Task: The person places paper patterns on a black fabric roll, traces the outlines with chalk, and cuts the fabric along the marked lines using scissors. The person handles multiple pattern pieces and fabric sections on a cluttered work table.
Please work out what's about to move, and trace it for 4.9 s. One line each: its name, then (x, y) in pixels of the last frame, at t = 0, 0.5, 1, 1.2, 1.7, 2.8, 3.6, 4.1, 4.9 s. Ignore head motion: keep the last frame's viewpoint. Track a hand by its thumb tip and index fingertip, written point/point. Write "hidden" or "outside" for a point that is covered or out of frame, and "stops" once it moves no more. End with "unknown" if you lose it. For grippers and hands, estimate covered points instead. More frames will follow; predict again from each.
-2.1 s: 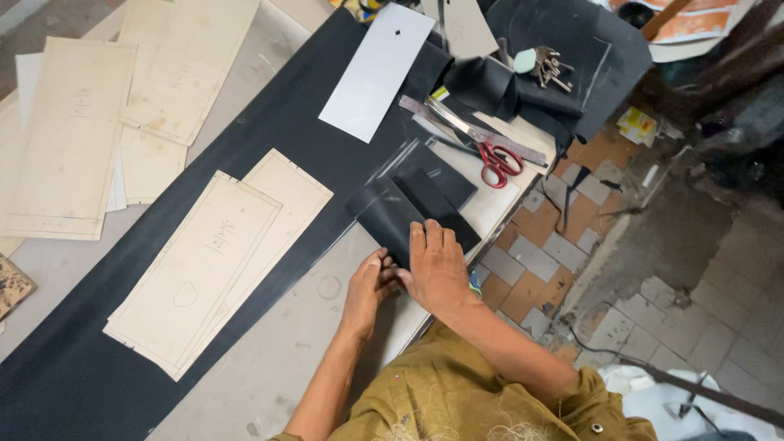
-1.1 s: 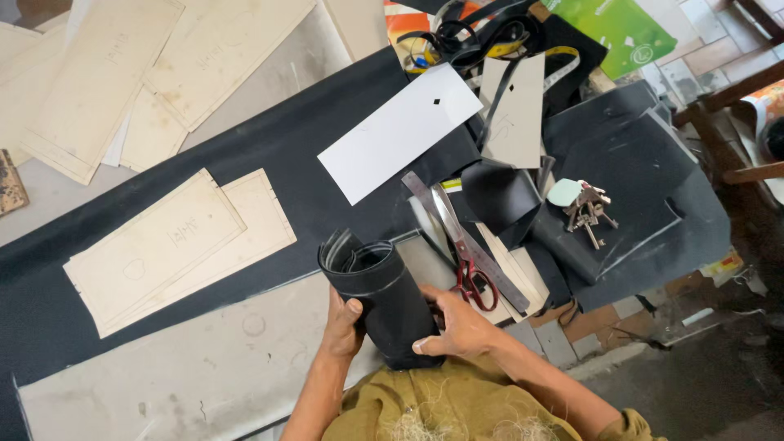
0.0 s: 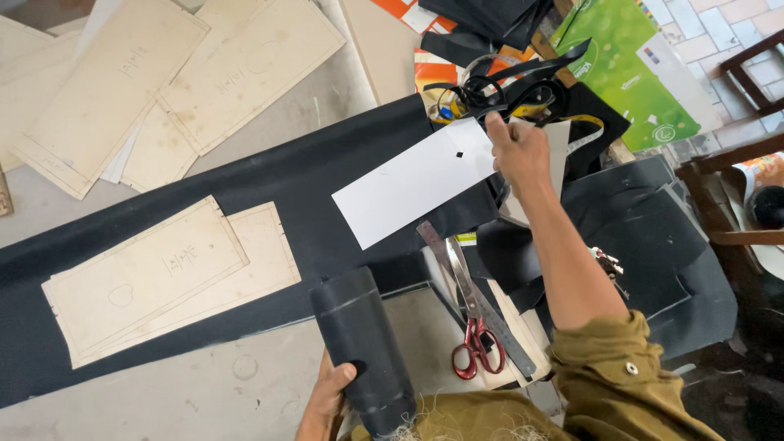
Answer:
rolled black fabric bundle: (364, 349) (306, 397) (294, 413) (304, 370) (335, 358) (336, 392) (326, 402) (333, 398) (359, 382)
long black fabric strip: (521, 76) (356, 197) (302, 406) (326, 400) (350, 406) (307, 364) (374, 330) (382, 313) (413, 294)
left hand: (354, 363)/(354, 324) outside/(322, 353) (292, 440)/(304, 377) (300, 368)/(284, 353) outside (337, 391)/(329, 377) (332, 381)/(333, 378) (337, 395)/(342, 388) (353, 414)/(348, 393)
right hand: (487, 120)/(490, 144) (359, 269)/(360, 261) (335, 375)/(353, 362) (331, 404)/(347, 351) (356, 373)/(369, 336) (346, 311)/(316, 300) (331, 375)/(322, 357) (354, 397)/(357, 400) (370, 389)/(368, 393)

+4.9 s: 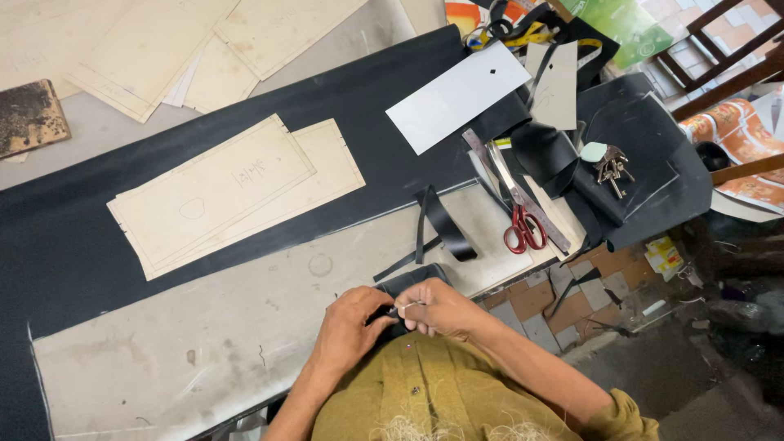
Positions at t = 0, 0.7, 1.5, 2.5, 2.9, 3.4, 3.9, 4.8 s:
rolled black fabric bundle: (394, 303) (398, 307) (377, 277) (363, 274) (363, 281) (364, 272) hidden hidden
long black fabric strip: (437, 224) (444, 234) (429, 235) (408, 239) (416, 229) (416, 266) stops
large black fabric sheet: (251, 190) (251, 190) (251, 190) (251, 190) (251, 190) (251, 190) (251, 190) (231, 222)
steel ruler: (517, 192) (517, 192) (517, 192) (517, 192) (517, 192) (517, 192) (517, 192) (482, 177)
left hand: (396, 322)/(390, 302) (368, 313)/(358, 315) (371, 282)/(371, 279) (368, 290)/(368, 284) (359, 296)/(349, 296) (262, 336)/(267, 327) (239, 400)/(235, 398) (52, 410)/outside
right hand: (402, 314)/(399, 320) (405, 307)/(409, 313) (382, 295)/(379, 292) (389, 287)/(386, 287) (401, 285)/(403, 262) (412, 250)/(371, 230) unknown

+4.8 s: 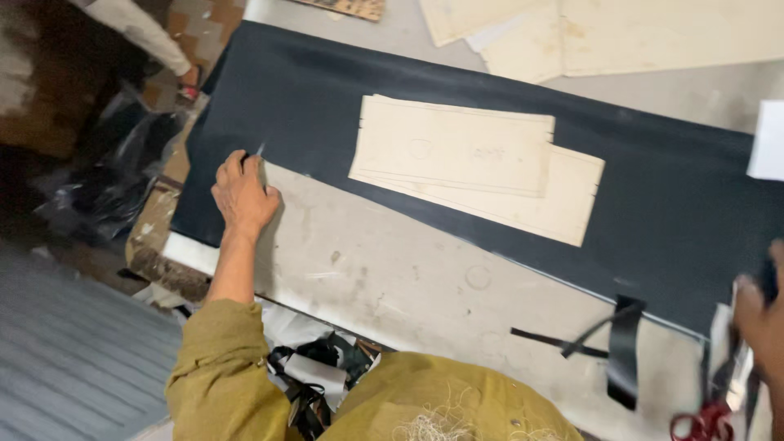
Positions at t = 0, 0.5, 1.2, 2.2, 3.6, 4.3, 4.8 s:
large black fabric sheet: (484, 172) (459, 163) (451, 171) (444, 222) (477, 231) (425, 231) (425, 231)
white pattern with diamond hole: (769, 141) (769, 141) (769, 141) (769, 141) outside outside outside
cream notched pattern with circle: (453, 148) (453, 148) (453, 148) (407, 191) (415, 206) stops
cream notched stained pattern: (514, 206) (514, 206) (514, 206) (459, 240) (462, 262) (460, 272) (460, 272)
red-handled scissors: (723, 398) (695, 386) (686, 362) (711, 405) (743, 431) stops
steel ruler: (737, 337) (721, 312) (699, 310) (710, 347) hidden (783, 388) (783, 388)
left hand: (274, 188)/(258, 159) (212, 216)/(195, 183) (198, 195)/(207, 168) (347, 215)/(333, 180) (383, 221)/(365, 182) stops

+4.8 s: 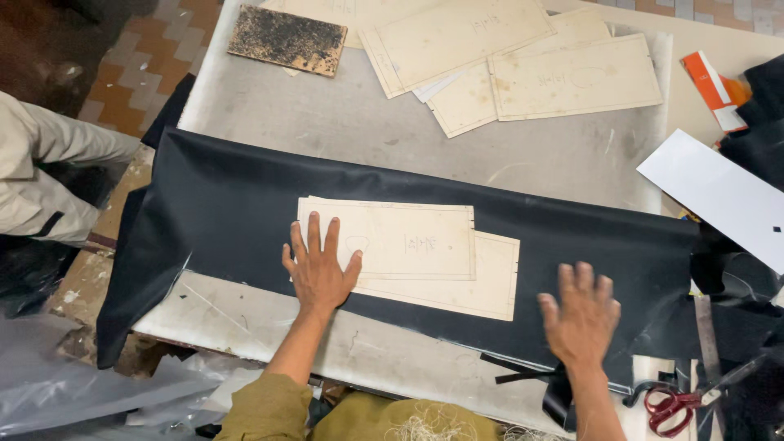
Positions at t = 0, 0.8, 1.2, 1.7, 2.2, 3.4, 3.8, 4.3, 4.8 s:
cream notched pattern with circle: (386, 240) (399, 259) (393, 263) (321, 183) (306, 188) (317, 197) (327, 198) (432, 223) (506, 135)
cream notched stained pattern: (435, 292) (434, 298) (441, 303) (463, 250) (457, 247) (462, 238) (452, 234) (430, 236) (483, 158)
left hand: (357, 256)/(334, 221) (355, 268)/(310, 209) (334, 255)/(317, 227) (262, 210)/(240, 195) (240, 207)/(221, 190) (250, 207)/(234, 187) (267, 208)/(251, 187) (370, 211)/(350, 182) (387, 163)/(385, 134)
right hand: (546, 300)/(569, 272) (512, 313)/(553, 294) (520, 313)/(560, 297) (554, 299)/(554, 288) (536, 296)/(537, 286) (532, 285)/(536, 273) (534, 284)/(536, 272) (513, 274)/(513, 267) (592, 179)/(588, 179)

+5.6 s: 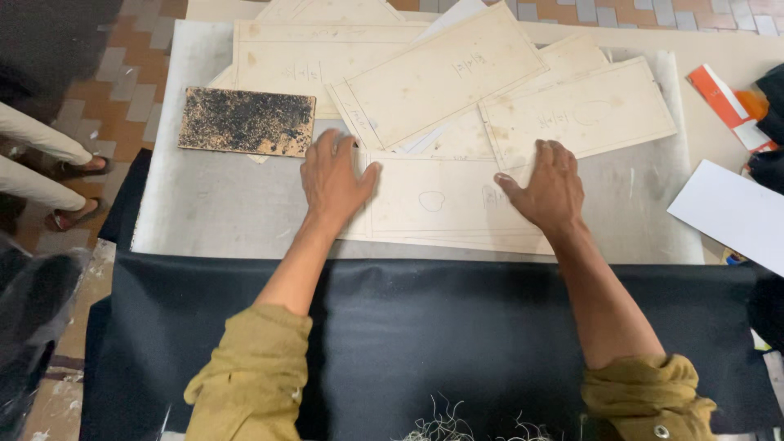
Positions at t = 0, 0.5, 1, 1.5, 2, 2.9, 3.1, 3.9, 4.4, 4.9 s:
cream notched pattern with circle: (453, 200) (470, 193) (470, 193) (470, 193) (470, 193) hidden hidden hidden hidden hidden
black-speckled rectangular board: (247, 121) (247, 121) (247, 121) (247, 121) (247, 121) (286, 148) (272, 156) (229, 195) (186, 242) (186, 242)
large cream rectangular pattern: (437, 76) (439, 68) (459, 83) (453, 157) (442, 150) (476, 165) stops
cream pattern with oval mark: (578, 115) (591, 104) (665, 55) (459, 168) (454, 167) (454, 228) stops
cream pattern with curved cutout: (502, 110) (502, 110) (502, 110) (502, 110) (502, 110) (484, 75) (529, 111) (541, 189) (528, 204) (532, 208)
narrow cream rectangular pattern: (325, 12) (325, 12) (325, 12) (325, 12) (325, 12) (325, 12) (325, 12) (325, 12) (325, 12) (214, 113)
left hand: (375, 171)/(350, 140) (368, 142)/(331, 81) (346, 108)/(345, 100) (379, 194)/(348, 146) (365, 176)/(357, 157) (322, 198)/(311, 111) (307, 203)/(301, 115) (287, 221)/(273, 153) (240, 164)/(168, 130) (192, 166)/(188, 139)
right hand: (502, 182)/(549, 145) (514, 167)/(543, 141) (599, 185)/(618, 138) (500, 161)/(493, 157) (573, 145)/(588, 140) (494, 94)/(498, 76) (562, 138)/(574, 114) (620, 241)/(625, 231) (609, 259)/(618, 247) (617, 264)/(628, 255)

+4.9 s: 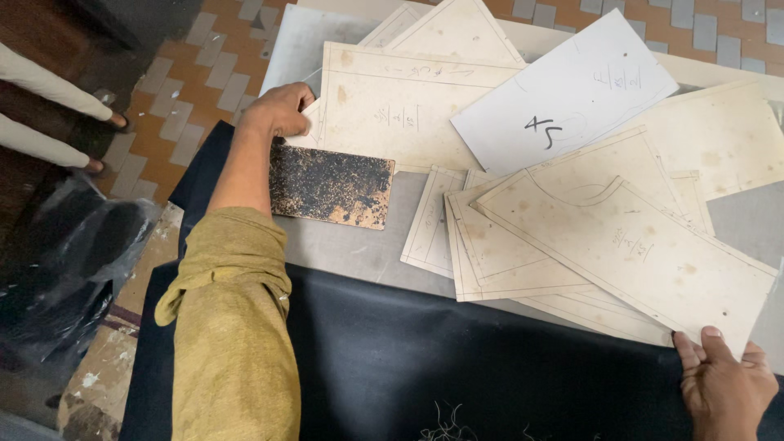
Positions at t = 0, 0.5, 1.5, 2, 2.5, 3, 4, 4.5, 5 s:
cream pattern with curved cutout: (631, 255) (631, 257) (630, 246) (620, 242) (641, 238) (637, 282) stops
wide cream pattern with ruled band: (410, 108) (410, 108) (442, 71) (436, 45) (483, 19) (457, 322) (585, 299) stops
narrow cream rectangular pattern: (404, 74) (405, 78) (391, 97) (359, 89) (403, 77) (449, 246) (414, 297) stops
left hand: (303, 134)/(306, 109) (323, 138)/(326, 118) (367, 67)/(355, 55) outside outside (358, 286)/(355, 283) (340, 310)/(347, 307) (329, 299)/(345, 309) (348, 324)/(351, 307)
right hand: (710, 337)/(722, 331) (716, 335)/(726, 332) (714, 322)/(724, 318) (702, 309)/(710, 308) (738, 307)/(743, 309) (574, 378)/(560, 359) (629, 421)/(640, 409) (632, 418)/(645, 408) (632, 414)/(646, 403)

